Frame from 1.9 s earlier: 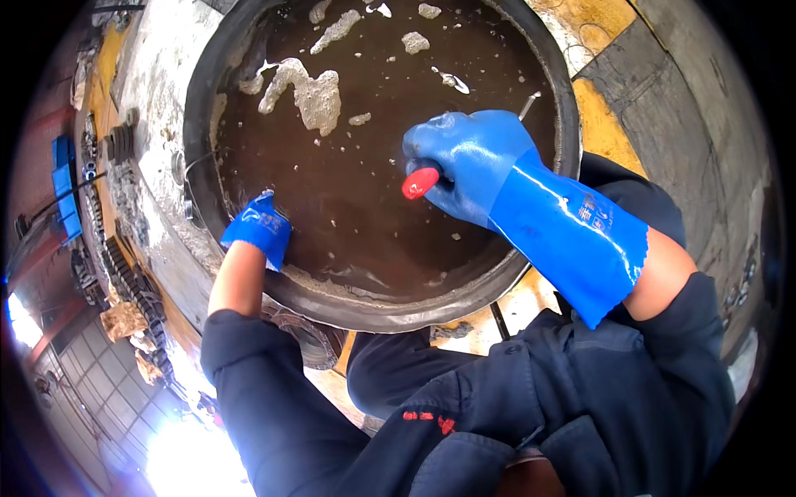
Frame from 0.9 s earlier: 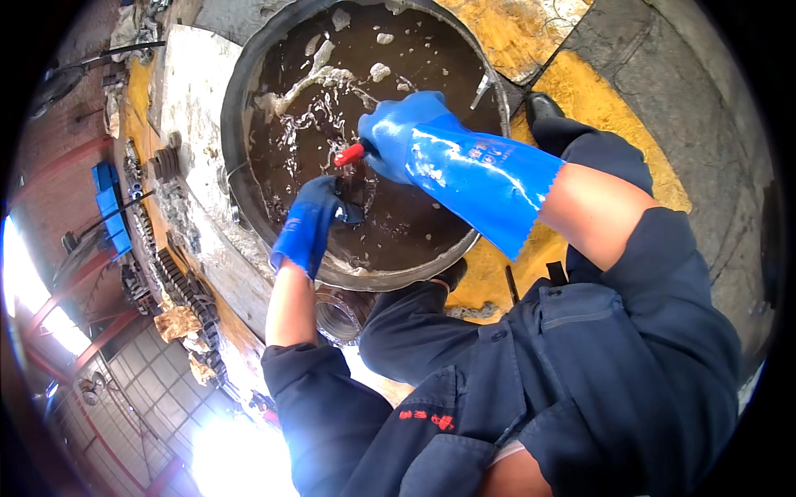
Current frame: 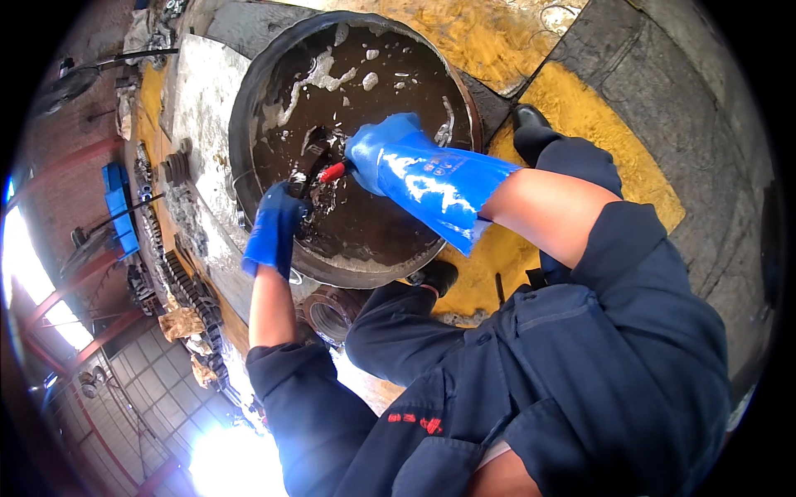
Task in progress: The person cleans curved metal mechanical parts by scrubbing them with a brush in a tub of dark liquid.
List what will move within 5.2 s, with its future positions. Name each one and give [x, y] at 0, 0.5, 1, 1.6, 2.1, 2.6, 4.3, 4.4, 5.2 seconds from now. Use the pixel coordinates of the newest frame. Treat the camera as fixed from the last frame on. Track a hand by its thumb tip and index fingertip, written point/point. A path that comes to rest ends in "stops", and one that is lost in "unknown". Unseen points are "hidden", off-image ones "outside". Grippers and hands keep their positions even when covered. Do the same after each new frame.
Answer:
black brush with red tip: [347, 165] [365, 150] [392, 131] [320, 209] [367, 133] [295, 198] [362, 142] [365, 143] [371, 251]
dark half-ring metal part with holes: [308, 176] [284, 206] [310, 207] [317, 236] [313, 229] [336, 222] [305, 216] [308, 216] [313, 218]
left hand: [310, 196]/[307, 189] [301, 224]/[302, 216] [340, 232]/[339, 223] [351, 249]/[329, 225] [342, 247]/[326, 223] [354, 227]/[333, 209] [317, 232]/[307, 217] [316, 229]/[308, 216] [284, 227]/[299, 208]
right hand: [371, 170]/[378, 158] [386, 167]/[384, 156] [371, 147]/[381, 151] [308, 230]/[311, 228] [347, 145]/[364, 149] [285, 210]/[310, 202] [343, 145]/[361, 144] [348, 145]/[367, 144] [370, 262]/[363, 252]

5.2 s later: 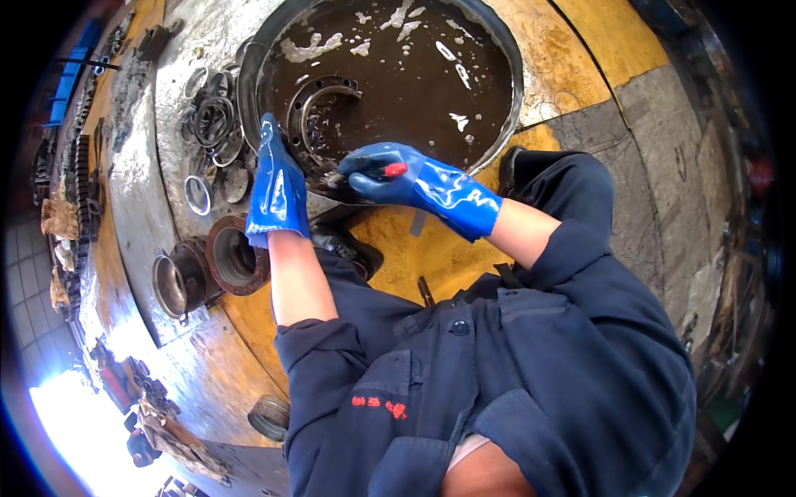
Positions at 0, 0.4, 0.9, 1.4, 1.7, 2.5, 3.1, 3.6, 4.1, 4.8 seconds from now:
black brush with red tip: [361, 173] [397, 157] [379, 136] [394, 121] [378, 123] [360, 135] [345, 140] [358, 68] [394, 78] [364, 129]
dark half-ring metal part with holes: [297, 124] hidden hidden hidden hidden [300, 121] [296, 127] [291, 137] [297, 125] [318, 115]
right hand: [356, 182]/[347, 172] [395, 162]/[388, 153] [375, 144]/[366, 135] [387, 128]/[384, 120] [357, 131]/[352, 125] [355, 133]/[354, 128] [333, 149]/[325, 142] [349, 60]/[350, 77] [383, 73]/[390, 93] [361, 125]/[336, 113]

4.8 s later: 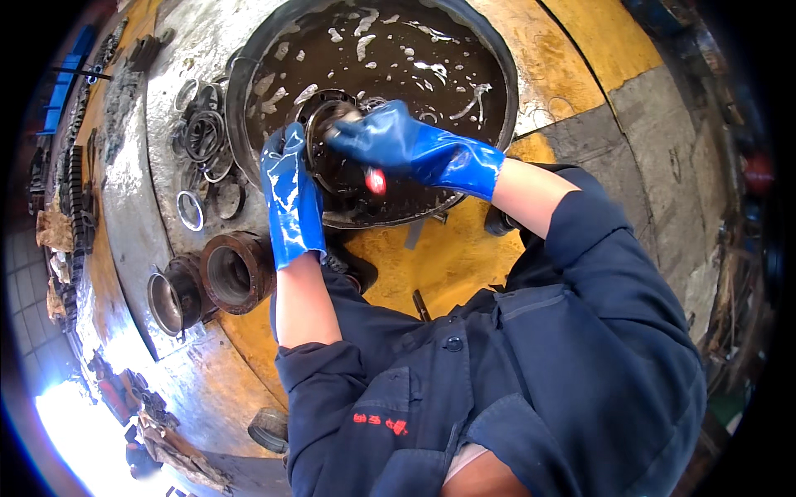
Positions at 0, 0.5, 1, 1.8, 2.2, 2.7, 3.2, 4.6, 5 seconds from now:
black brush with red tip: [354, 149] [356, 137] [354, 138] [357, 153] [340, 163] [360, 136] [375, 116] [374, 71] [425, 74]
dark half-ring metal part with holes: [306, 137] [317, 133] [306, 138] [304, 140] [298, 143] [304, 136] [294, 142] [335, 132] [341, 130]
left hand: [296, 127]/[299, 122] [311, 120]/[308, 120] [296, 122]/[288, 119] [296, 128]/[295, 124] [290, 128]/[290, 122] [295, 130]/[290, 122] [264, 125]/[287, 117] [350, 147]/[338, 108] [353, 156]/[338, 126]
right hand: [351, 145]/[325, 133] [353, 150]/[360, 140] [335, 132]/[330, 140] [350, 162]/[344, 149] [329, 164]/[311, 135] [351, 152]/[361, 147] [365, 111]/[353, 112] [363, 72]/[373, 88] [418, 65]/[419, 82]

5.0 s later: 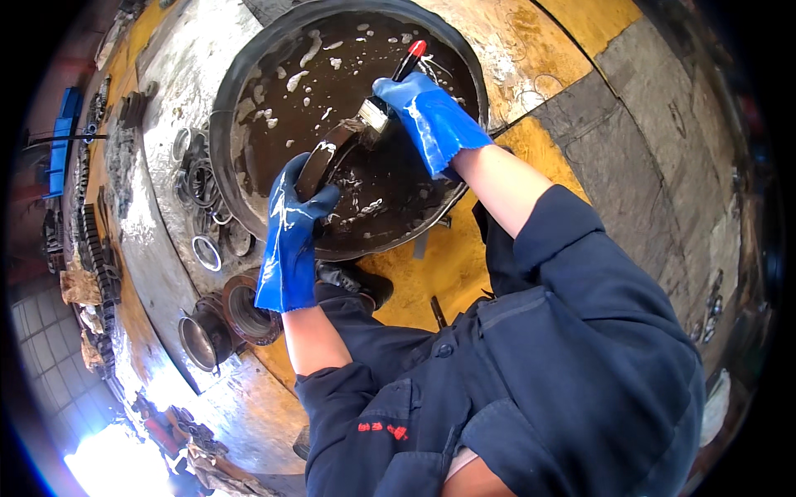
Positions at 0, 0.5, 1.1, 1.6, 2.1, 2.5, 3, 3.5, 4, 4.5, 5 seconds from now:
black brush with red tip: [391, 89] [383, 87] [375, 85] [378, 88] [315, 125] [369, 96] [373, 78] [364, 92] [365, 112] [362, 108] [375, 97]
dark half-ring metal part with holes: [318, 164] [314, 163] [317, 154] [314, 186] [293, 206] [297, 178] [304, 170] [300, 172] [288, 172] [285, 170] [292, 160]
left hand: [333, 188]/[317, 160] [331, 195]/[314, 169] [329, 176]/[306, 144] [354, 143]/[345, 139] [314, 214]/[303, 185] [316, 214]/[303, 185] [319, 204]/[313, 173] [318, 203]/[311, 174] [305, 192]/[296, 169] [311, 205]/[298, 170] [322, 188]/[308, 157]
right hand: [380, 83]/[388, 98] [367, 86]/[382, 102] [361, 85]/[366, 98] [371, 94]/[378, 100] [304, 127]/[312, 138] [350, 99]/[365, 117] [361, 68]/[361, 88] [351, 89]/[358, 106] [344, 116]/[345, 133] [351, 107]/[353, 117] [354, 96]/[349, 110]

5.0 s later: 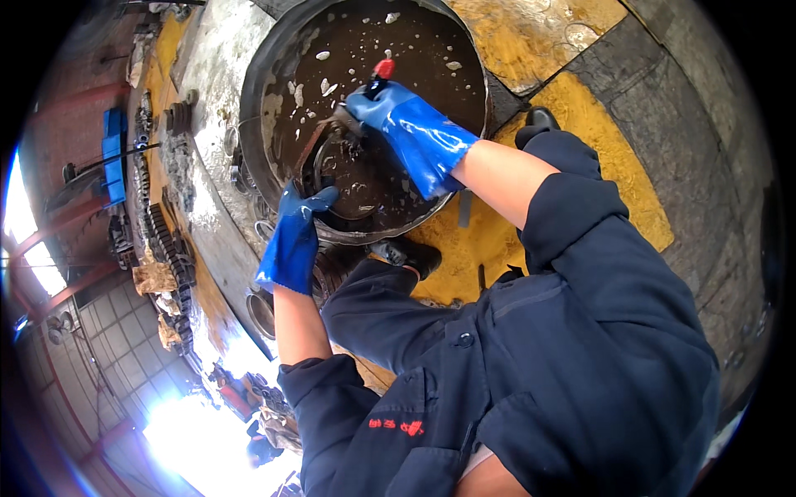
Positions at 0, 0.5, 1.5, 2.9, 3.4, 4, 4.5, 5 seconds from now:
black brush with red tip: [364, 97] [386, 85] [371, 91] [366, 163] [353, 166] [364, 191] [313, 187] [375, 114]
dark half-ring metal part with holes: [305, 171] [308, 194] [317, 176] [300, 193] [301, 192] [303, 187] stops
left hand: [335, 192]/[321, 164] [347, 147]/[341, 141] [341, 204]/[325, 181] [284, 188]/[298, 173] [286, 191]/[291, 174] [281, 189]/[294, 172] [262, 191]/[297, 174] [280, 186]/[298, 168]
right hand: [342, 104]/[346, 115] [369, 88]/[384, 100] [360, 94]/[373, 97] [370, 172]/[368, 164] [339, 161]/[337, 168] [359, 204]/[363, 194] [305, 193]/[306, 190] [361, 117]/[375, 123]

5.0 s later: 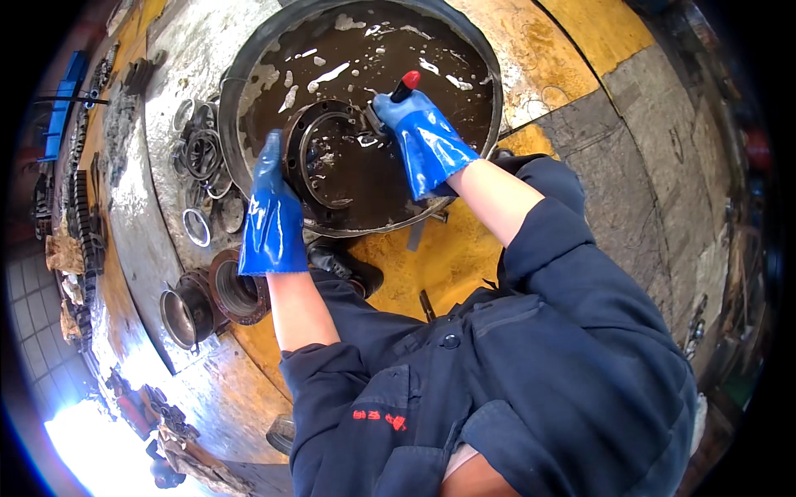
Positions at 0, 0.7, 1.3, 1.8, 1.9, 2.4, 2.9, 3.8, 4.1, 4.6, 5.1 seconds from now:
black brush with red tip: [388, 104] [390, 76] [386, 79] [367, 74] [331, 103] [394, 87] [334, 100] [389, 80] [391, 95] [346, 155] [357, 162]
dark half-ring metal part with holes: [295, 149] [329, 135] [311, 165] [305, 157] [303, 177] [313, 144] [308, 179] [315, 144] [301, 138] [294, 149] [293, 156]
left hand: [270, 141]/[290, 133] [344, 161]/[322, 127] [347, 128]/[338, 121] [325, 184]/[314, 155] [321, 187]/[312, 164] [324, 181]/[309, 154] [329, 180]/[317, 157] [326, 175]/[307, 149] [316, 161]/[306, 146] [304, 151]/[300, 143] [267, 143]/[294, 142]
right hand: [376, 102]/[382, 115] [368, 73]/[374, 92] [379, 90]/[385, 94] [348, 71]/[353, 94] [319, 109]/[329, 126] [381, 88]/[387, 96] [316, 102]/[329, 117] [378, 79]/[386, 87] [381, 98]/[386, 104] [343, 155]/[341, 146] [347, 180]/[351, 185]

